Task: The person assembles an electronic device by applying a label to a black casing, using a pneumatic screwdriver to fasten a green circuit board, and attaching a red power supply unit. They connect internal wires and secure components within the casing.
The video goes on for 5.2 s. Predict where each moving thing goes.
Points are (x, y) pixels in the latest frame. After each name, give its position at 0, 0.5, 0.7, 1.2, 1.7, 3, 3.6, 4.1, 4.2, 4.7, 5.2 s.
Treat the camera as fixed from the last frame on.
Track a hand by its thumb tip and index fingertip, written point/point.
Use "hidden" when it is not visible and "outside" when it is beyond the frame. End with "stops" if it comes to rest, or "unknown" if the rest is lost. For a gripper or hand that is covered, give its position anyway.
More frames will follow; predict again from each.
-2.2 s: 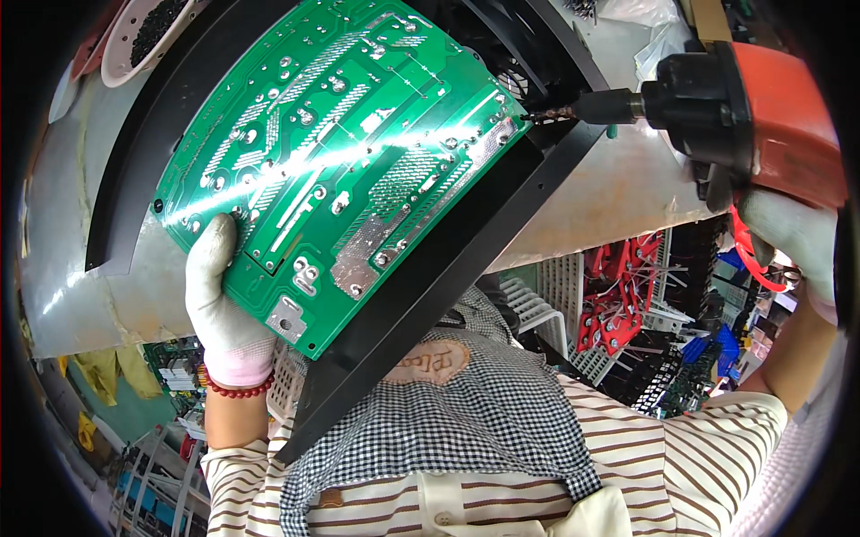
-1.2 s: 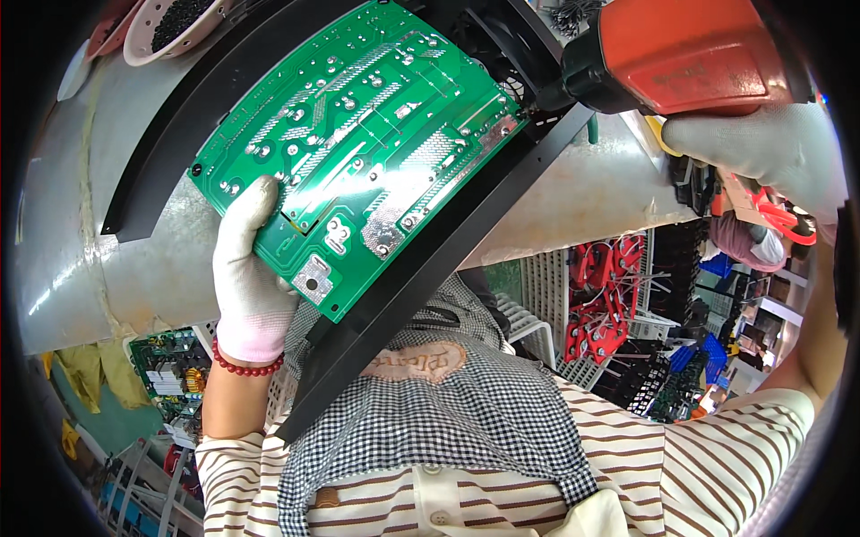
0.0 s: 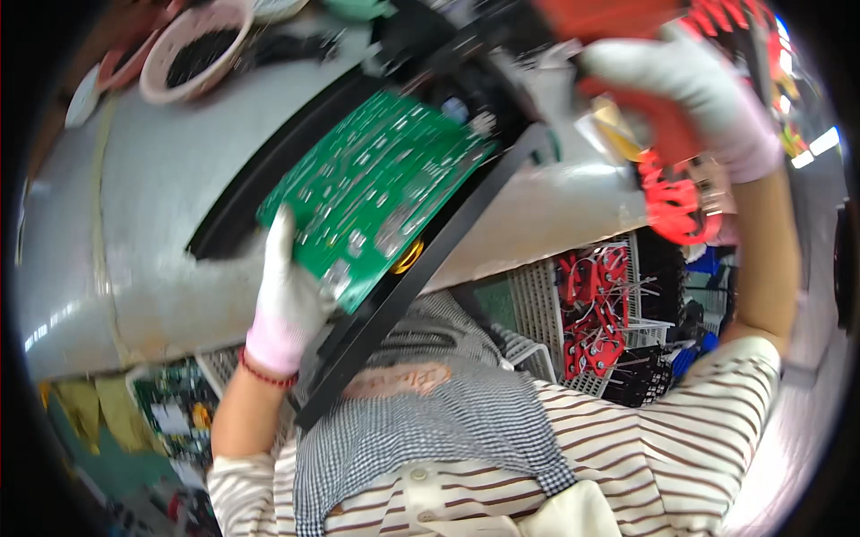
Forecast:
orange pneumatic screwdriver: (611, 20) (497, 215) (507, 234) (491, 242) (532, 241) (686, 199) (658, 258) (585, 224) (576, 219) (734, 184) (534, 254)
black metal casing: (410, 222) (455, 148) (455, 148) (455, 148) (455, 148) (406, 345) (415, 312) (408, 296) (409, 296) (352, 190) (391, 129)
green circuit board: (376, 188) (356, 167) (356, 167) (356, 167) (356, 167) (413, 174) (422, 147) (414, 136) (406, 139) (380, 132) (393, 157)
red coiled air hose: (676, 201) (718, 284) (708, 268) (681, 229) (707, 237) (581, 301) (682, 133) (597, 60) (622, 142) (631, 333) (689, 256)
small black screw: hidden hidden (262, 256) (269, 265) hidden (440, 225) (403, 281) (380, 281) (375, 284) (370, 290) hidden
left hand: (281, 201)/(331, 186) (228, 281)/(248, 272) (233, 251)/(256, 249) (236, 252)/(255, 265) (178, 302)/(271, 255) (303, 243)/(324, 194) (331, 219)/(334, 176) (334, 209)/(339, 157) (332, 211)/(343, 160) (341, 219)/(325, 143) (326, 238)/(302, 180)
right hand: (594, 46)/(578, 44) (485, 286)/(451, 264) (494, 309)/(457, 281) (475, 315)/(443, 287) (469, 314)/(461, 303) (678, 228)/(640, 163) (634, 320)/(618, 205) (579, 320)/(534, 248) (570, 318)/(522, 258) (671, 281)/(651, 221) (525, 300)/(492, 285)

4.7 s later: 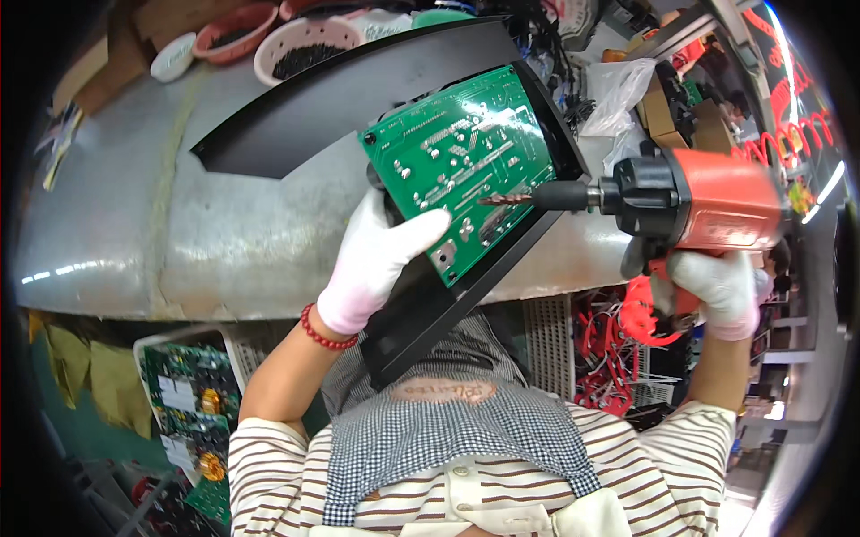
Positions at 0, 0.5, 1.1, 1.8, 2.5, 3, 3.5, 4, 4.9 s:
orange pneumatic screwdriver: (705, 201) (569, 276) (543, 258) (596, 273) (695, 292) (694, 206) (658, 160) (699, 174) (672, 97)
black metal casing: (450, 201) (472, 167) (476, 173) (476, 173) (476, 173) (476, 173) (477, 165) (488, 162) (510, 160)
green circuit board: (464, 168) (459, 193) (444, 192) (444, 192) (444, 192) (444, 192) (437, 201) (452, 196) (487, 183)
red coiled air hose: (645, 311) (683, 283) (657, 271) (680, 248) (700, 220) (717, 244) (686, 212) (618, 296) (740, 223)
small black screw: hidden hidden hidden hidden (660, 230) (619, 108) (588, 51) (590, 85) (615, 118)
left hand: (448, 215)/(431, 165) (405, 244)/(387, 196) (302, 66)/(304, 54) (339, 1)/(347, 5) (661, 238)/(625, 205) (623, 102)/(605, 37) (575, 136)/(586, 96) (589, 142)/(579, 96) (601, 145)/(595, 103)
right hand: (669, 268)/(654, 234) (562, 309)/(533, 301) (546, 284)/(512, 283) (588, 301)/(558, 283) (680, 334)/(639, 277) (683, 213)/(660, 205) (650, 168)/(624, 148) (689, 180)/(665, 172) (686, 173)/(688, 172)

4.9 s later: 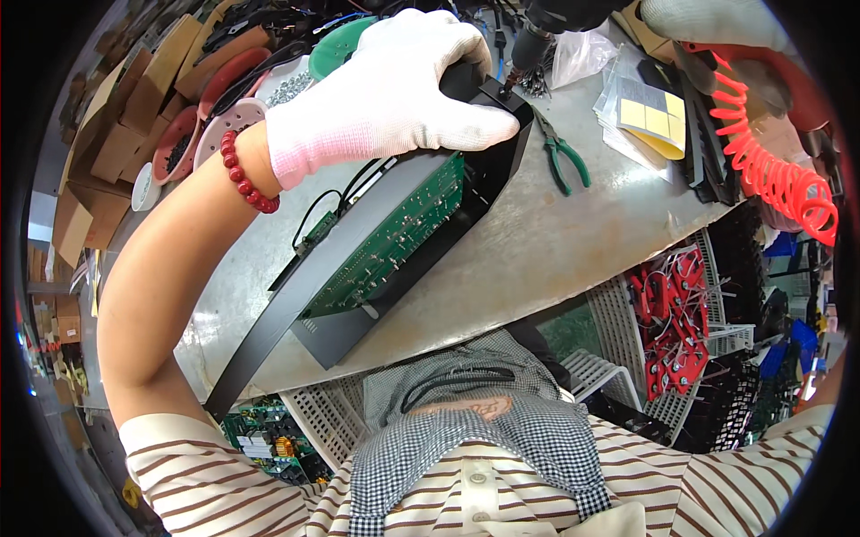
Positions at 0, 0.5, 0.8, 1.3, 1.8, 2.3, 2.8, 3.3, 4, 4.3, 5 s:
orange pneumatic screwdriver: (578, 11) (631, 87) (667, 142) (631, 148) (621, 140) stops
black metal casing: (396, 215) (390, 221) (414, 229) (405, 222) (439, 176) (434, 158) stops
green circuit board: (392, 242) (388, 243) (404, 253) (415, 238) (446, 144) (438, 142) stops
red coiled air hose: (773, 175) (778, 205) (700, 288) (684, 258) (665, 271) stops
left hand: (504, 140)/(486, 77) (480, 130)/(465, 73) (412, 175)/(444, 51) (370, 276)/(365, 156) (478, 78)/(444, 42) (422, 311)/(373, 245) (505, 314)/(495, 263) (512, 305)/(516, 254) (508, 298)/(516, 250) (534, 309)/(560, 276) (590, 298)/(623, 252)
right hand: (647, 140)/(663, 124) (652, 143)/(666, 134) (659, 158)/(653, 167) (626, 161)/(640, 145) (498, 265)/(504, 226) (621, 307)/(607, 315) (646, 297)/(654, 298) (666, 310)/(671, 308) (654, 339)/(647, 341) (604, 344)/(593, 343) (691, 340)/(686, 339)

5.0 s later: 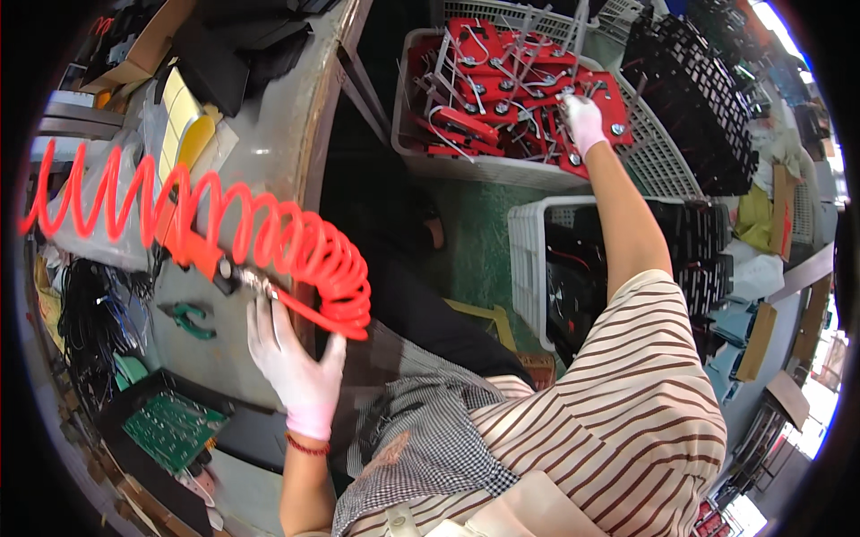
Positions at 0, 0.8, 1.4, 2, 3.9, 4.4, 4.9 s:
red front panel with wires: hidden (546, 42) outside (314, 466) outside outside outside
left hand: (336, 333)/(278, 294) (333, 342)/(271, 317) (335, 348)/(278, 310) (313, 437)/(271, 400) outside outside outside/(273, 520)
right hand: (564, 95)/(560, 98) (561, 54)/(556, 58) outside (484, 283)/(432, 276) unknown

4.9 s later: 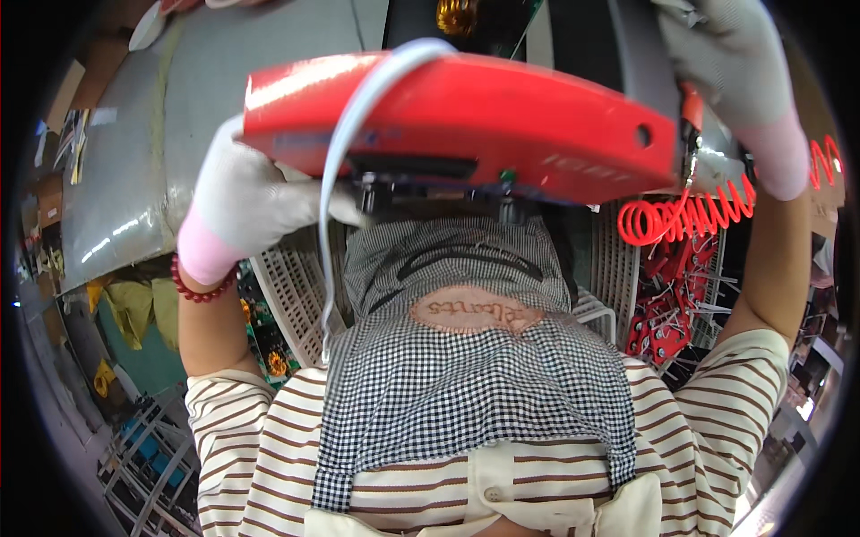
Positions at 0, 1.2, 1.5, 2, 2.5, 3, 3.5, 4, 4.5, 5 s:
orange pneumatic screwdriver: (691, 105) (691, 105) (691, 105) (673, 73) (678, 81) (747, 235) (769, 248) (819, 237) hidden hidden
black metal casing: hidden outside outside outside outside outside outside outside (592, 29) (603, 44)
red front panel with wires: (457, 128) (523, 133) (556, 130) (556, 130) (556, 130) (556, 130) (556, 130) (556, 130) (543, 104) (522, 120)
red coiled air hose: (699, 212) (699, 212) (699, 212) (699, 212) (810, 204) hidden (708, 343) (752, 313) (783, 285) (814, 289)
small black screw: hidden hidden hidden hidden hidden hidden (608, 62) (683, 1) (678, 88) (687, 79)
left hand: (354, 234)/(361, 126) (414, 197)/(378, 89) (322, 75)/(312, 9) outside outside unknown

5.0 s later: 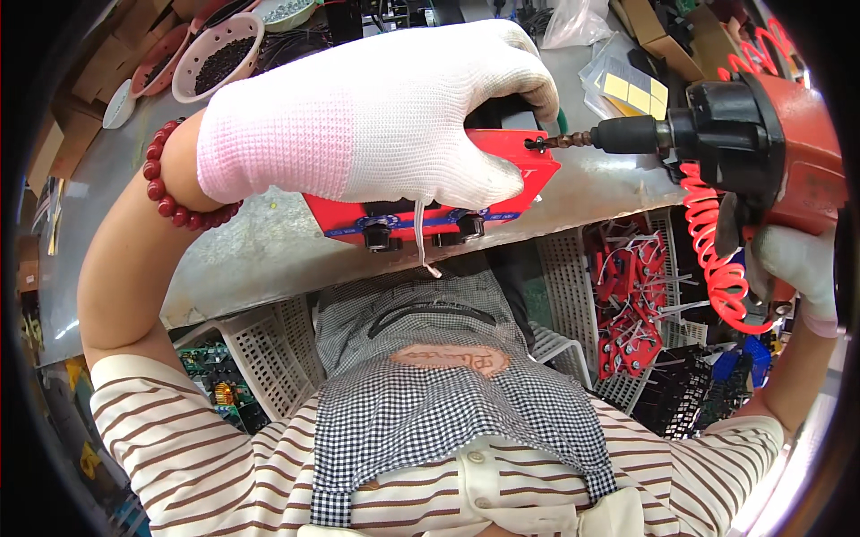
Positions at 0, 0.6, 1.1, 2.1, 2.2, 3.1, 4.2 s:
orange pneumatic screwdriver: (773, 145) (754, 45) (792, 156) (699, 225) (701, 225) (616, 187) (587, 147)
black metal casing: (504, 114) (522, 101) (431, 63) stops
red front panel with wires: (433, 201) (434, 196) (432, 182) stops
red coiled air hose: (709, 248) (797, 222) (612, 273) hidden hidden (692, 216) (668, 207)
small black screw: (535, 144) (525, 140) (564, 148) stops
left hand: (502, 172)/(530, 104) (497, 163)/(527, 92) (497, 185)/(603, 74) (629, 281)/(645, 259) (632, 279)/(646, 259) (235, 59)/(237, 52) outside
right hand: (766, 207)/(734, 151) (811, 178)/(766, 150) (794, 127)/(744, 80) (772, 225)/(748, 167) (771, 225)/(746, 163) (605, 204)/(591, 208) (590, 169)/(558, 163)

